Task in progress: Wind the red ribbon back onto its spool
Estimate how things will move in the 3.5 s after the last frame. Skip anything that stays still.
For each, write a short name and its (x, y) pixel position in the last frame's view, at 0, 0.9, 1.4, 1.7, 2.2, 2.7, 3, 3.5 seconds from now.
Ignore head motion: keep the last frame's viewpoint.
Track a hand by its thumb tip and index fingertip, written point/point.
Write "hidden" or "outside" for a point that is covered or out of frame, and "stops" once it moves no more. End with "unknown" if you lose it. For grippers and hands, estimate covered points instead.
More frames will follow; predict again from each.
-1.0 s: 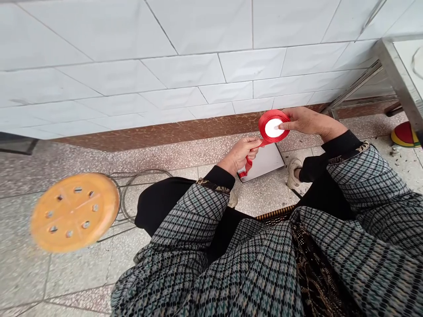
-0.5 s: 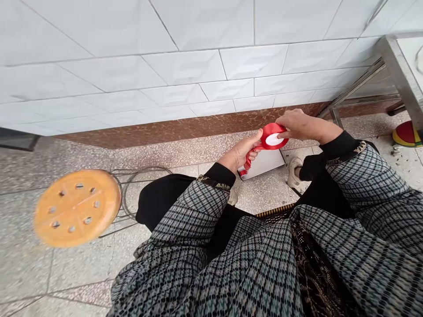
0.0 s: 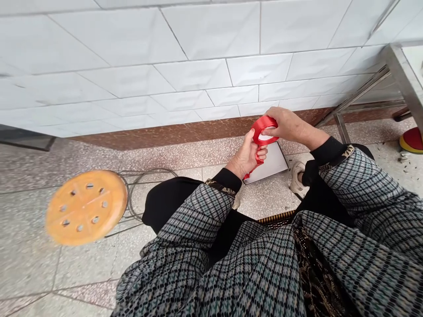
red ribbon spool with white core: (266, 131) (265, 124) (261, 122) (257, 119) (266, 107) (274, 93) (273, 109) (275, 125)
left hand: (255, 123)/(263, 139) (268, 128)/(261, 132) (263, 126)/(259, 131) (261, 121)/(258, 127) (266, 126)/(265, 129) (264, 125)/(259, 134) (264, 129)/(257, 137) (265, 136)/(256, 140)
right hand: (262, 132)/(263, 126) (264, 127)/(263, 123) (262, 125)/(261, 121) (257, 129)/(256, 125) (267, 111)/(269, 120) (271, 97)/(272, 102) (272, 114)/(273, 112) (279, 128)/(277, 126)

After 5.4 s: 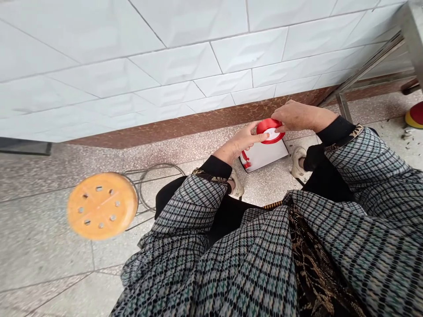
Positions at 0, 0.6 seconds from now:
red ribbon spool with white core: (270, 132) (256, 111)
left hand: (270, 134)/(264, 126) (256, 108)/(252, 118)
right hand: (275, 130)/(279, 127) (257, 115)/(257, 113)

